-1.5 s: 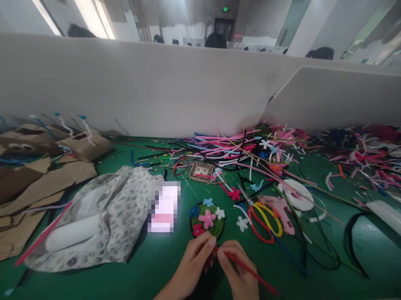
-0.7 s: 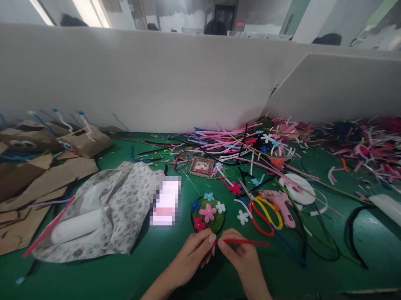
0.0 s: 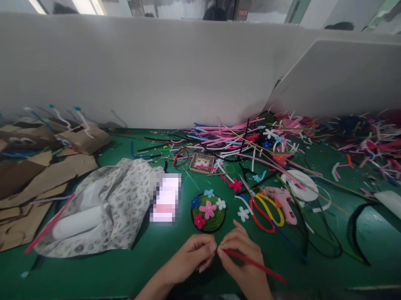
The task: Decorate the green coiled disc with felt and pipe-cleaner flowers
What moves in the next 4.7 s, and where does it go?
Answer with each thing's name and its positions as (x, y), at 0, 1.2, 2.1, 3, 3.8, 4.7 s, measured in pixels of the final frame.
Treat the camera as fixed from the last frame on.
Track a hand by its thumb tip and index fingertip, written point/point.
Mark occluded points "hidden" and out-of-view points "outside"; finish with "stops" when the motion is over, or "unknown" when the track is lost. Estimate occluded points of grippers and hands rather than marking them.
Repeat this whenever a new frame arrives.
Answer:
red pipe cleaner: (247, 260) (240, 265) (243, 255) (238, 248) (239, 276) (236, 274)
left hand: (218, 242)/(207, 262) (219, 234)/(216, 253) (221, 231)/(219, 250) (219, 235)/(209, 251) (215, 245)/(209, 268) (220, 246)/(216, 262)
right hand: (220, 247)/(221, 254) (223, 246)/(216, 234) (227, 248)/(223, 246) (223, 246)/(221, 250) (226, 260)/(222, 265) (226, 256)/(221, 257)

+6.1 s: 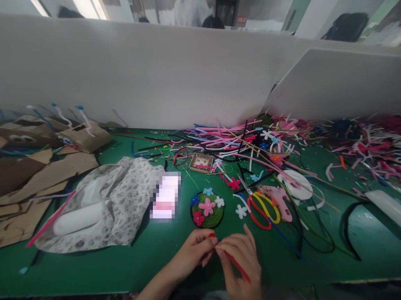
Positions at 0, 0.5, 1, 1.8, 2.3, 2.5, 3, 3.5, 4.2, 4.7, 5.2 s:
red pipe cleaner: (229, 256) (227, 249) (223, 243) (221, 243) (209, 231) (208, 225) (211, 230) (207, 237) (207, 235) (209, 242) (210, 234)
left hand: (219, 235)/(210, 252) (218, 229)/(215, 245) (217, 242)/(210, 260) (216, 234)/(209, 253) (211, 230)/(208, 246) (210, 226)/(207, 241) (211, 229)/(210, 242) (211, 237)/(211, 251) (211, 236)/(210, 250) (215, 244)/(205, 258) (214, 235)/(207, 250)
right hand: (223, 249)/(218, 252) (221, 245)/(216, 240) (219, 242)/(222, 249) (221, 241)/(221, 246) (215, 248)/(208, 237) (211, 251)/(207, 232) (220, 246)/(214, 236) (221, 249)/(214, 242) (220, 248)/(214, 247) (217, 251)/(215, 258) (215, 244)/(217, 251)

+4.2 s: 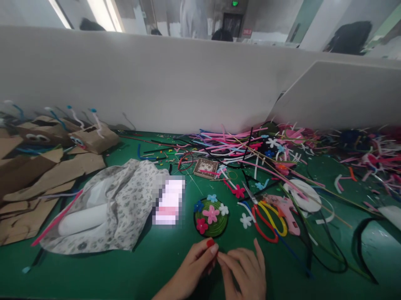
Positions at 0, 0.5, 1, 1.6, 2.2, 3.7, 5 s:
red pipe cleaner: (211, 244) (214, 252) (215, 243) (212, 243) (216, 245) (220, 240) (218, 239)
left hand: (216, 246)/(214, 260) (220, 255)/(208, 269) (219, 245)/(212, 260) (218, 247)/(210, 262) (218, 239)/(213, 253) (222, 246)/(217, 258) (220, 243)/(218, 258)
right hand: (225, 259)/(218, 258) (222, 262)/(220, 270) (220, 255)/(222, 263) (218, 262)/(219, 265) (225, 255)/(223, 254) stops

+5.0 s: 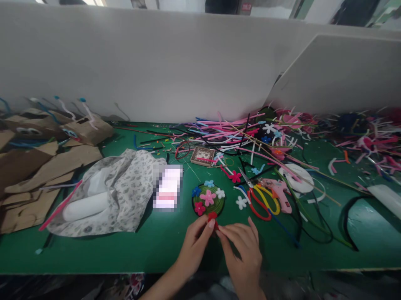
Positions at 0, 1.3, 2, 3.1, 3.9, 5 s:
red pipe cleaner: (213, 218) (217, 225) (217, 229) (221, 225) (227, 221) (225, 218)
left hand: (215, 221)/(214, 234) (219, 225)/(215, 244) (220, 229)/(215, 251) (222, 225)/(216, 241) (226, 221)/(222, 237) (226, 217)/(224, 219)
right hand: (222, 234)/(219, 232) (220, 231)/(227, 234) (224, 233)/(223, 230) (219, 231)/(220, 237) (224, 229)/(233, 233) (231, 220)/(230, 218)

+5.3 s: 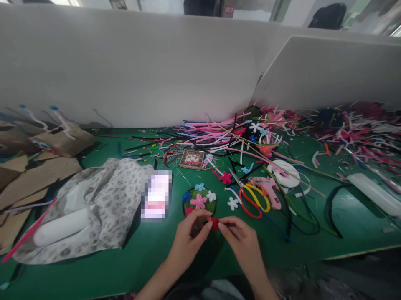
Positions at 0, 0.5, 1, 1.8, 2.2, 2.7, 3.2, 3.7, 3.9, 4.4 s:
red pipe cleaner: (214, 223) (212, 245) (211, 252) (216, 226) (215, 232) (216, 228) (217, 225) (232, 210) (232, 210) (223, 235)
left hand: (211, 222)/(212, 218) (211, 236)/(214, 240) (211, 244)/(217, 249) (212, 223)/(212, 235) (214, 228)/(212, 241) (215, 224)/(213, 236) (218, 232)/(214, 234) (197, 209)/(210, 200) (193, 206)/(207, 196) (192, 217)/(222, 220)
right hand: (220, 224)/(220, 224) (219, 241)/(217, 232) (216, 247)/(220, 230) (221, 225)/(236, 227) (219, 235)/(233, 227) (219, 232)/(222, 225) (220, 230)/(222, 221) (235, 214)/(237, 209) (236, 216)/(239, 213) (225, 239)/(225, 230)

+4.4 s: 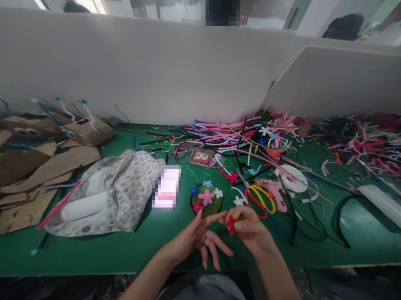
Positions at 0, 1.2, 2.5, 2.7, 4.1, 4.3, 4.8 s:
red pipe cleaner: (231, 224) (233, 211) (223, 222) (223, 224) (219, 217) (217, 216) (225, 230)
left hand: (201, 208)/(229, 214) (224, 232)/(232, 229) (220, 227)/(225, 219) (221, 230)/(225, 221) (216, 217)/(216, 227) (216, 215)/(215, 225) (225, 228)/(221, 236)
right hand: (233, 227)/(233, 220) (236, 214)/(237, 209) (224, 230)/(229, 225) (224, 232)/(230, 227) (221, 222)/(224, 215) (224, 220)/(226, 214) (230, 232)/(236, 223)

